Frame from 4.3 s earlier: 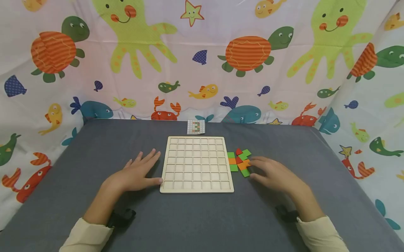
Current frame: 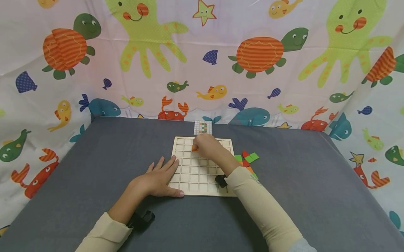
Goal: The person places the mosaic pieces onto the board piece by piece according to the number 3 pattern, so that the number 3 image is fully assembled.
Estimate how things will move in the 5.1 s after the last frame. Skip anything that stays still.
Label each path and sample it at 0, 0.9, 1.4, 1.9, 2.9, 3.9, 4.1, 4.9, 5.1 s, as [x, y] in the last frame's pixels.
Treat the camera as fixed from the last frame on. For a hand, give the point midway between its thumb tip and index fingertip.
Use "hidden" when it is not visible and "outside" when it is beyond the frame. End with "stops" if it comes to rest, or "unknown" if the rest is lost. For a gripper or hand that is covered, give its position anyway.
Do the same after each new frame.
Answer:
green square tile: [238, 158] [238, 158] [238, 158] [238, 157] [237, 153] [231, 149] [228, 149] [214, 148] [213, 148]
right hand: [200, 149] [199, 157] [228, 150] [238, 157] [238, 149] [231, 150] [228, 150] [215, 149] [212, 149]

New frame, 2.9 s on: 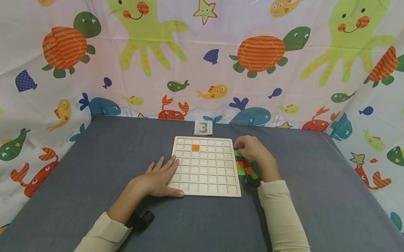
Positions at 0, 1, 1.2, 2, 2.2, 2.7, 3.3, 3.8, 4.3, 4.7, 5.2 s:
green square tile: [237, 153] [231, 149] [228, 149] [215, 148] [213, 148] [207, 147] [203, 147] stops
right hand: [239, 149] [231, 150] [228, 150] [215, 149] [213, 148] [207, 148] [204, 148] [204, 148] [224, 145] [242, 152] [240, 148]

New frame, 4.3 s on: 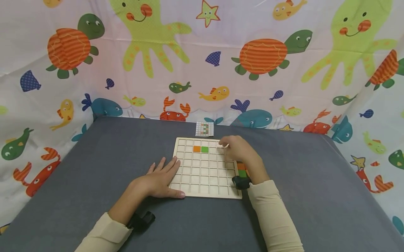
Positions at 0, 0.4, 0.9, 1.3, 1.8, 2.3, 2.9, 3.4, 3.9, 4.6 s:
red quarter-circle tile: [246, 155] [245, 154] [243, 153] [242, 153] [240, 150] [235, 148] [229, 149] [223, 150] [216, 150] [213, 150]
right hand: [226, 147] [243, 153] [241, 149] [242, 153] [240, 152] [235, 151] [229, 150] [222, 152] [217, 152] [216, 150]

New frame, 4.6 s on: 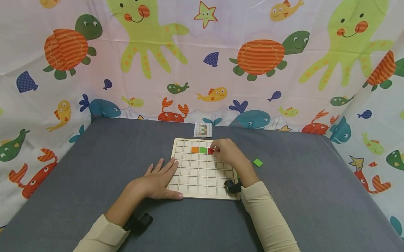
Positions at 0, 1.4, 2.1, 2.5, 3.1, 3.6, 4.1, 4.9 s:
green square tile: [258, 162] [258, 162] [258, 162] [258, 162] [255, 160] [248, 156] [235, 154] [224, 153]
right hand: [214, 150] [214, 152] [217, 153] [247, 156] [255, 160] [249, 154] [236, 155] [223, 155]

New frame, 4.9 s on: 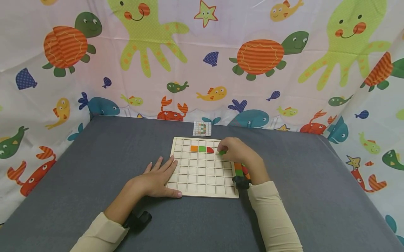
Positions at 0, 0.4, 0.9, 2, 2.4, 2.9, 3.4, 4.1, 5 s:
green square tile: [223, 152] [216, 153] [211, 155] stops
orange square tile: [238, 167] [238, 167] [238, 167] [238, 167] [238, 166] [238, 165] [237, 164] [228, 164] [215, 163]
right hand: [222, 154] [215, 155] [213, 157] [227, 157] [237, 165] [240, 167] [238, 166] [228, 166] [216, 165]

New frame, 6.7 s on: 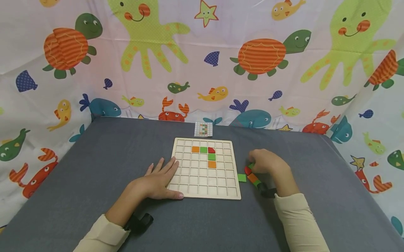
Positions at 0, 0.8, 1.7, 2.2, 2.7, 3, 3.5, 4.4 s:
green square tile: [251, 166] [247, 162] [225, 161] [213, 162] [206, 162] stops
right hand: [253, 166] [250, 162] [226, 162] [215, 164] [210, 163] [206, 164] [215, 163] [244, 176]

